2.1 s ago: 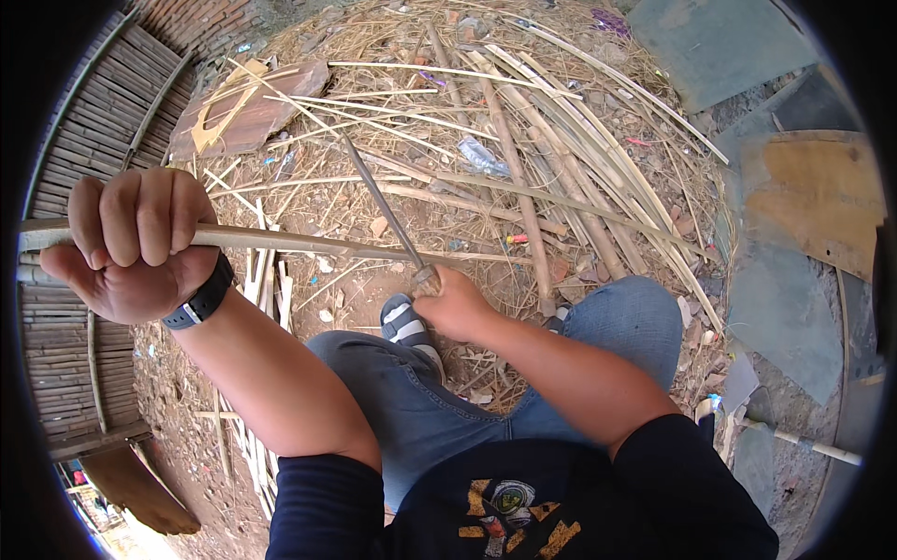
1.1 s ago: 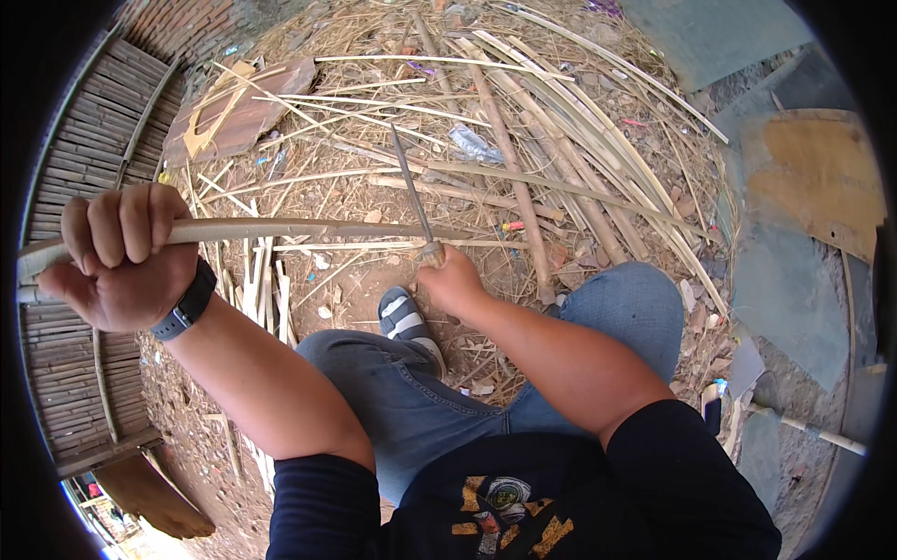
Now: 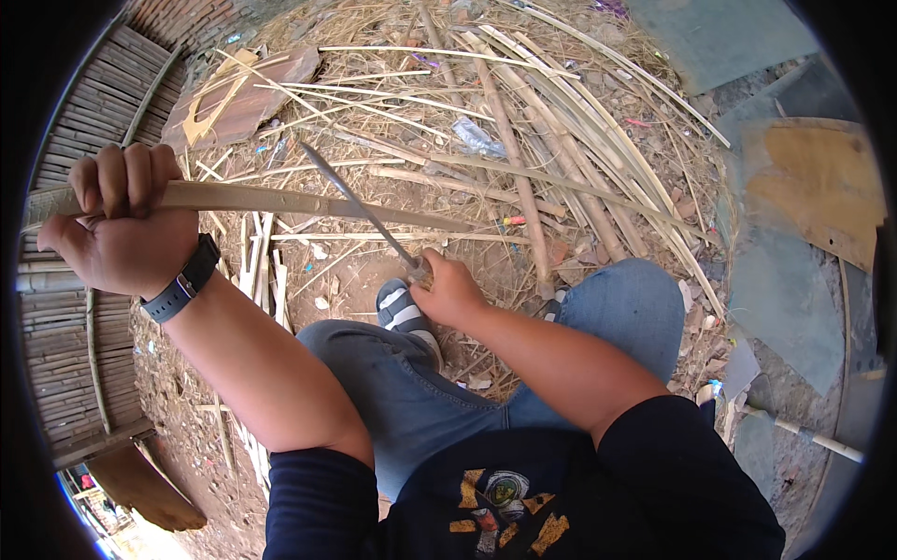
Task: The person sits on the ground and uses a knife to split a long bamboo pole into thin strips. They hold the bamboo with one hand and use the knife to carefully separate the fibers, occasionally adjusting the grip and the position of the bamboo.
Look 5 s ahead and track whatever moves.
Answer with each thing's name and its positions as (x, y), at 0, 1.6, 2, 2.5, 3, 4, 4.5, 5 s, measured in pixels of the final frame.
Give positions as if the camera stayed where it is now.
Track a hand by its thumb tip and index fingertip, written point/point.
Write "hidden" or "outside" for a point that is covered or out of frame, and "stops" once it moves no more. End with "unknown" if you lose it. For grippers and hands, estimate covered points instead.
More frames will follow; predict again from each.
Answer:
machete with wooden handle: (376, 224) (423, 139) (479, 148) (486, 149) (473, 114) (547, 193) (567, 217) (586, 213)
thin bamboo strip: (264, 200) (179, 338) (168, 355) (138, 536) hidden hidden hidden hidden
narrow greenish bamboo strip: (566, 182) (566, 182) (566, 182) (566, 182) (566, 182) (566, 182) (566, 182) (584, 199)
right hand: (419, 287)/(428, 265) (445, 215)/(457, 195) (478, 210)/(490, 199) (461, 203)/(471, 201) (455, 188)/(462, 179) (630, 297)/(641, 290) (607, 246)/(602, 229) (613, 241)/(607, 223)

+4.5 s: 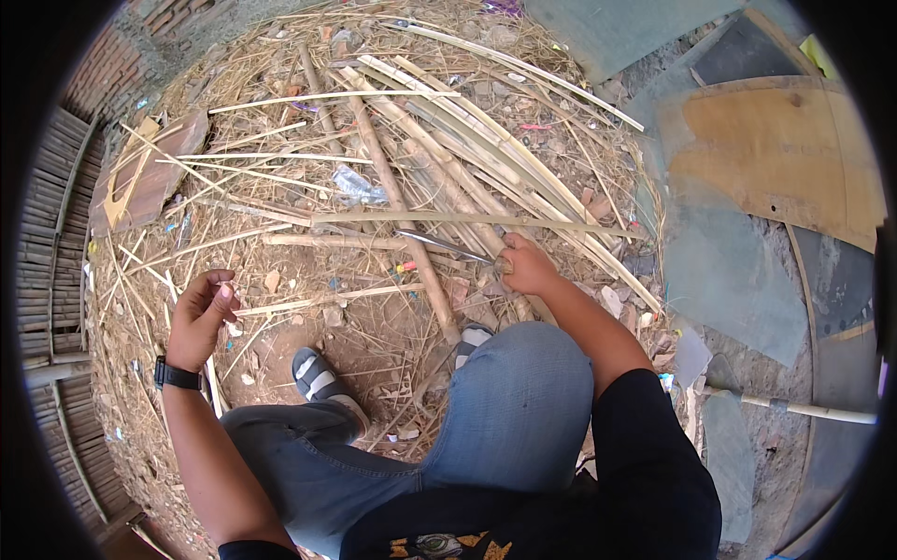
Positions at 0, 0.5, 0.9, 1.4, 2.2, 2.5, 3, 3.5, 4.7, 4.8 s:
machete with wooden handle: (460, 252) (483, 239) (510, 242) (584, 237) (584, 237) (589, 246) (591, 262) (688, 261) (275, 52) (184, 89)
narrow greenish bamboo strip: (476, 218) (477, 225) (505, 242) (505, 242) (505, 242) (505, 242) (505, 242) hidden hidden hidden
wide split bamboo slat: hidden hidden hidden (494, 172) (494, 172) (500, 175) (504, 187) (574, 247) (539, 79) (521, 75)
left hand: (227, 290)/(229, 276) (207, 289)/(215, 280) (209, 283)/(220, 278) (225, 280)/(233, 280) (252, 281)/(255, 285) (254, 276)/(259, 279) (266, 290)/(271, 290) (243, 299)/(250, 301) (459, 218)/(419, 140) (464, 204)/(431, 129)
right hand: (508, 273)/(500, 256) (517, 263)/(508, 244) (547, 272)/(544, 254) (593, 276)/(601, 262) (598, 280)/(603, 267) (602, 287)/(609, 271) (623, 308)/(622, 289) (723, 326)/(724, 309) unknown

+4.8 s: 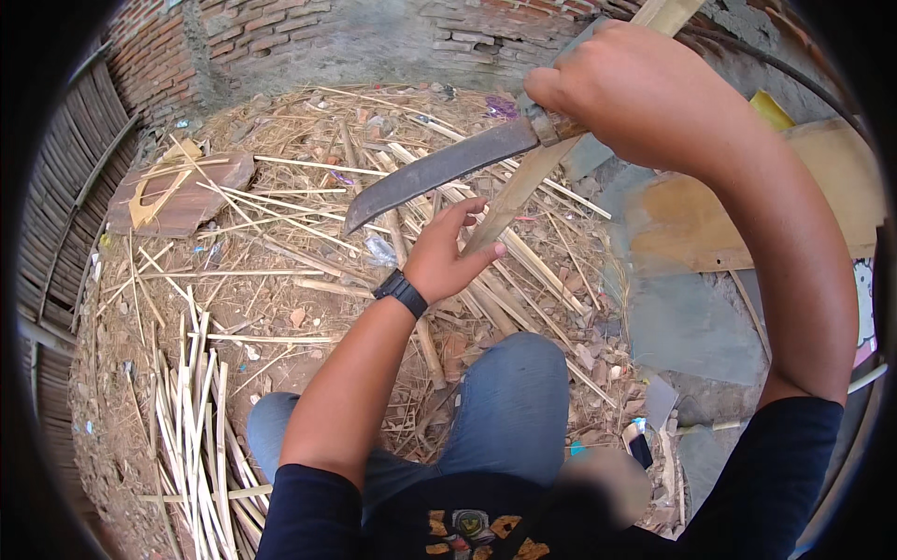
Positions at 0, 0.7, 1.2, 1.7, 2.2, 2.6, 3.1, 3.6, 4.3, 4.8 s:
machete with wooden handle: (465, 158) (423, 165) (404, 168) (358, 252) (362, 227) (327, 277) (299, 319) (277, 318) (293, 329) (301, 324)
wide split bamboo slat: (527, 178) (338, 166) (258, 212) (215, 236) (210, 267) (205, 271) (200, 287) (187, 289) (171, 303) (171, 301)
left hand: (498, 244)/(482, 204) (349, 204)/(354, 198) (275, 228)/(276, 217) (165, 188)/(187, 165) (117, 235)/(171, 189) (99, 249)/(161, 199) (85, 271)/(145, 239) (86, 258)/(139, 233) (80, 284)/(124, 253) (81, 283)/(129, 249)
right hand: (589, 101)/(585, 95) outside (402, 249)/(415, 239) (374, 309)/(391, 287) (373, 287)/(380, 281) (344, 333)/(354, 317) (331, 375)/(338, 357) (306, 381)/(310, 363) (323, 378)/(327, 361) (326, 375)/(332, 352)

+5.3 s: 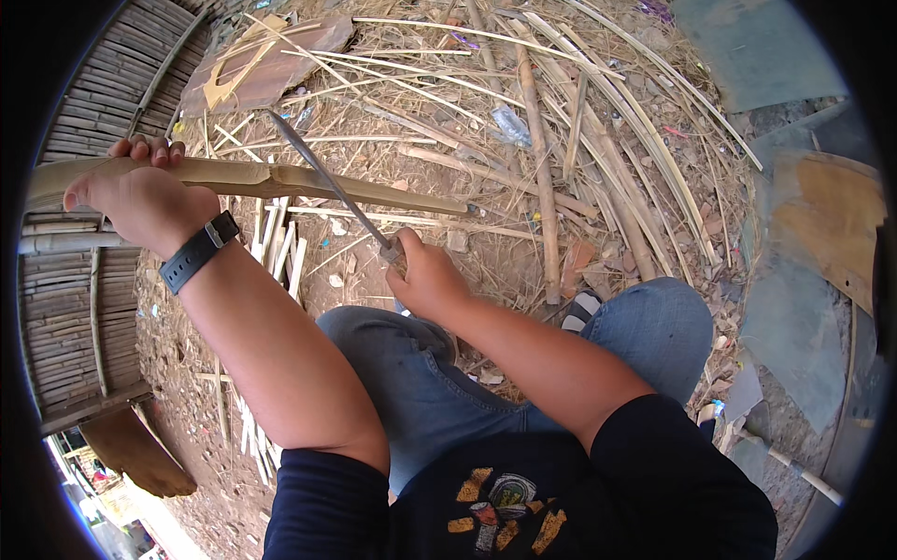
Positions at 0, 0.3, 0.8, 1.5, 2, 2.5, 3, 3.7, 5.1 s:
machete with wooden handle: (348, 200) (456, 216) (440, 223) (469, 240) (390, 216) (418, 212) (469, 235) (453, 229) (402, 211)
wide split bamboo slat: (241, 178) (267, 155) (226, 187) (226, 197) (225, 196) (226, 194) (230, 190) (232, 185) (230, 193)
left hand: (73, 209)/(133, 146) (68, 170)/(142, 107) (61, 234)/(118, 164) (77, 233)/(124, 177) (79, 235)/(125, 179) (80, 231)/(127, 174) (81, 226)/(129, 169) (75, 215)/(127, 161) (82, 225)/(128, 168)
right hand: (405, 273)/(417, 245) (463, 270)/(476, 254) (455, 281)/(467, 265) (472, 281)/(485, 267) (435, 271)/(443, 252) (434, 269)/(445, 253) (474, 284)/(487, 272) (454, 276)/(465, 264) (436, 275)/(447, 255)

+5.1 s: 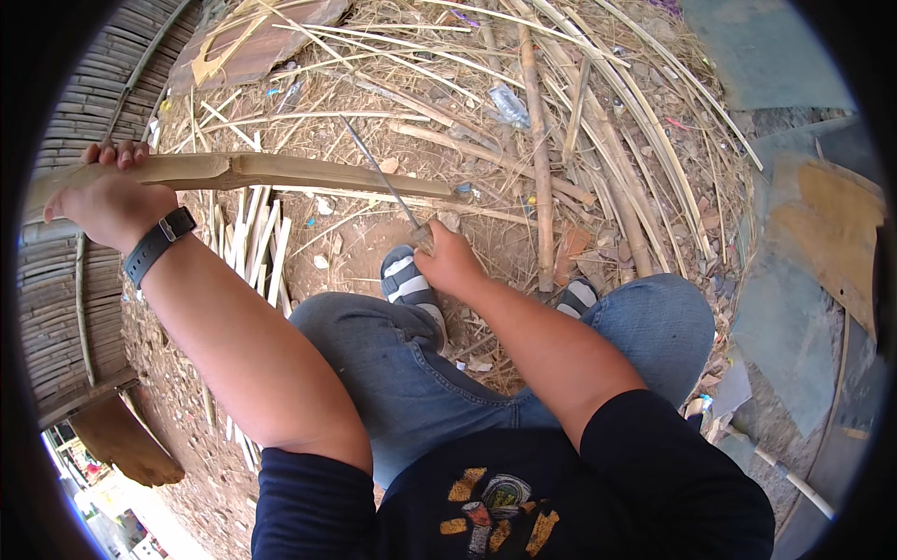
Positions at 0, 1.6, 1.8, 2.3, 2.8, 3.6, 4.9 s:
machete with wooden handle: (392, 189) (401, 183) (397, 184) (370, 184) (396, 188) (462, 221) (458, 125)
wide split bamboo slat: (207, 171) (198, 178) (195, 181) (195, 181) (198, 176) (192, 186) (112, 281)
left hand: (55, 215)/(102, 149) (54, 236)/(96, 169) (56, 239)/(96, 173) (57, 240)/(98, 173) (55, 224)/(98, 162) (63, 239)/(98, 179) unknown
right hand: (426, 257)/(438, 236) (421, 241)/(436, 223) (418, 244)/(434, 227) (401, 255)/(413, 229) (414, 258)/(427, 235) (464, 269)/(478, 254) (518, 199)/(520, 174)

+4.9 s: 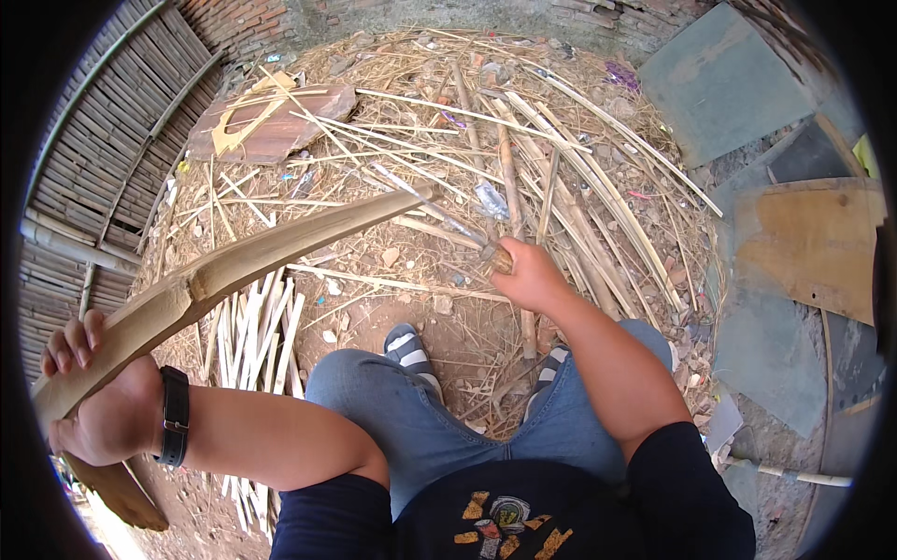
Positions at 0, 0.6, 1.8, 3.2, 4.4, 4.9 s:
machete with wooden handle: (451, 221) (411, 190) (587, 151) (624, 134) (404, 203) (406, 236)
wide split bamboo slat: (179, 298) (217, 224) (187, 252) (195, 264) (286, 212) (286, 212)
right hand: (498, 276)/(499, 257) (487, 258)/(490, 223) (574, 196)/(582, 193) (592, 180)/(603, 179) (426, 273)/(432, 252) (425, 299)/(433, 279)

